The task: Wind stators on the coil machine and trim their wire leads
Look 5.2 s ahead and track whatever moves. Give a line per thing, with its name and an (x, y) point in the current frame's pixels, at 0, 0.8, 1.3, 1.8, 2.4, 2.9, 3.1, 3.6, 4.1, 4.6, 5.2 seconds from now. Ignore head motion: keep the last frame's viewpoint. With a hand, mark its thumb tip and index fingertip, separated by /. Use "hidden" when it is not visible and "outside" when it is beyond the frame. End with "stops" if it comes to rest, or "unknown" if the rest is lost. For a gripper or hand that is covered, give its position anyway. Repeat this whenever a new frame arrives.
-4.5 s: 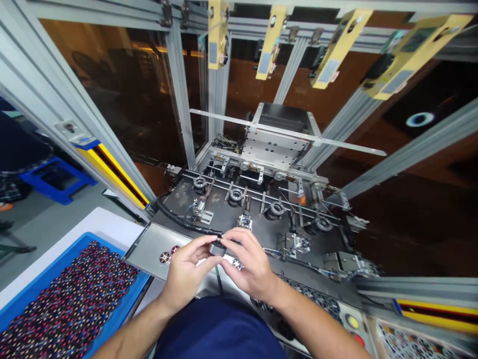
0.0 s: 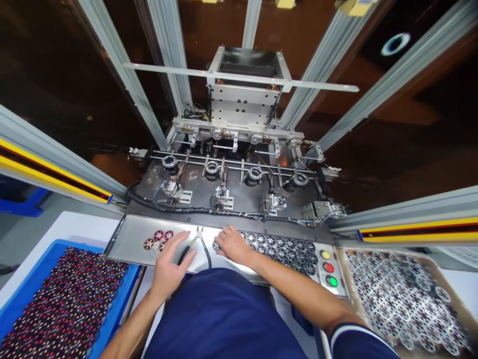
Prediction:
grey metal stator core: (217, 244) (196, 248) (199, 279) (198, 226) (211, 167) stops
grey metal stator core: hidden hidden hidden hidden hidden hidden hidden hidden (244, 251) (230, 258) (199, 258)
left hand: (193, 251)/(189, 236) (191, 253)/(193, 234) (198, 290)/(201, 263) (179, 252)/(178, 230) (158, 237)/(144, 227) (158, 236)/(143, 228) (158, 236)/(144, 228) (159, 236)/(146, 227) (175, 253)/(153, 235) (190, 249)/(185, 234) (197, 262)/(199, 239)
right hand: (216, 252)/(217, 243) (198, 257)/(195, 245) (208, 288)/(198, 294) (203, 229)/(201, 237) (209, 169)/(207, 165) (208, 171)/(208, 167) (214, 170)/(211, 168) (220, 172)/(210, 172) (244, 259)/(240, 253) (230, 263)/(231, 267) (199, 274)/(195, 251)

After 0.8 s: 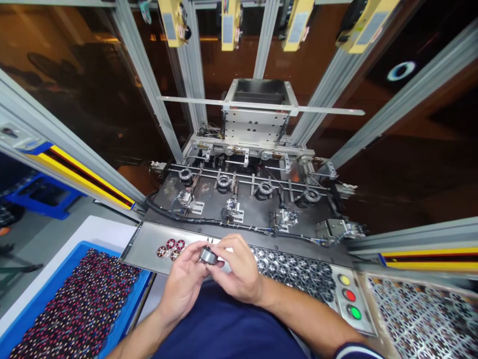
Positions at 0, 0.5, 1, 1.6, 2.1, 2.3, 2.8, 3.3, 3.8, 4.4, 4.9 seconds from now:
grey metal stator core: (208, 256) (211, 286) (211, 235) (223, 181) stops
grey metal stator core: hidden hidden hidden hidden hidden hidden hidden (255, 265) (242, 273) (214, 267) (218, 265)
left hand: (204, 260)/(206, 243) (210, 296)/(214, 270) (191, 260)/(192, 239) (171, 245)/(158, 234) (171, 244)/(158, 235) (171, 244)/(159, 235) (171, 244)/(160, 234) (186, 262)/(168, 242) (201, 259)/(196, 244) (209, 269)/(211, 249) (213, 270)/(213, 250)
right hand: (211, 264)/(210, 251) (220, 293)/(211, 298) (216, 238)/(214, 246) (221, 183)/(220, 179) (220, 185)/(220, 180) (226, 184)/(223, 182) (232, 186)/(222, 185) (254, 276)/(250, 269) (239, 279)/(240, 283) (211, 281)/(209, 257) (222, 274)/(218, 259)

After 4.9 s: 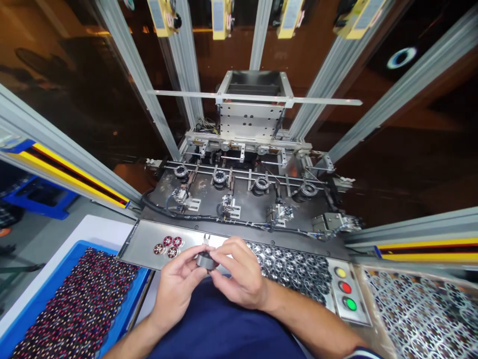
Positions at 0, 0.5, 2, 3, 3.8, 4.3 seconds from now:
grey metal stator core: (206, 261) (216, 289) (262, 184) stops
grey metal stator core: hidden hidden hidden (236, 261) (221, 259) (222, 261)
left hand: (206, 267)/(206, 247) (219, 297)/(226, 276) (231, 266)/(236, 260) (236, 268)/(235, 265) (218, 266)/(213, 252) (215, 268)/(218, 248)
right hand: (215, 270)/(208, 255) (227, 291)/(220, 296) (259, 187)/(257, 182) (282, 193)/(262, 187) (230, 262)/(215, 247) (233, 264)/(219, 262)

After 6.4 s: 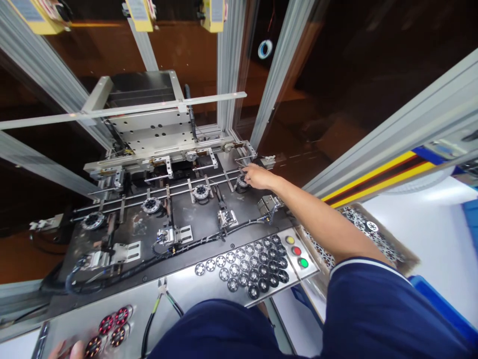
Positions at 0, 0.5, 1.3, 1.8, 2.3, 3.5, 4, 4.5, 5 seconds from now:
right hand: (244, 183)/(242, 179) (262, 193)/(243, 183) (221, 193)/(199, 195) (197, 197)/(184, 197) (167, 206)/(148, 209) unknown

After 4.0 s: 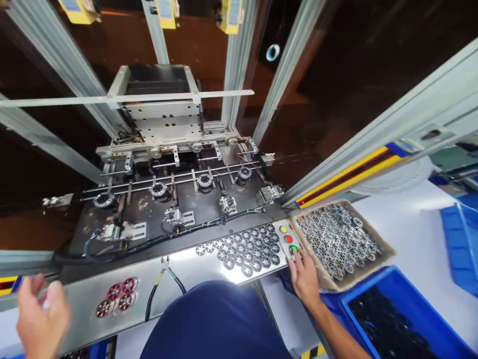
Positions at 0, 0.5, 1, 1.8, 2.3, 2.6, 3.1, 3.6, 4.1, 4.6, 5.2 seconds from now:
right hand: (290, 262)/(291, 249) (287, 254)/(291, 248) (286, 259)/(290, 249) (282, 243)/(283, 233) stops

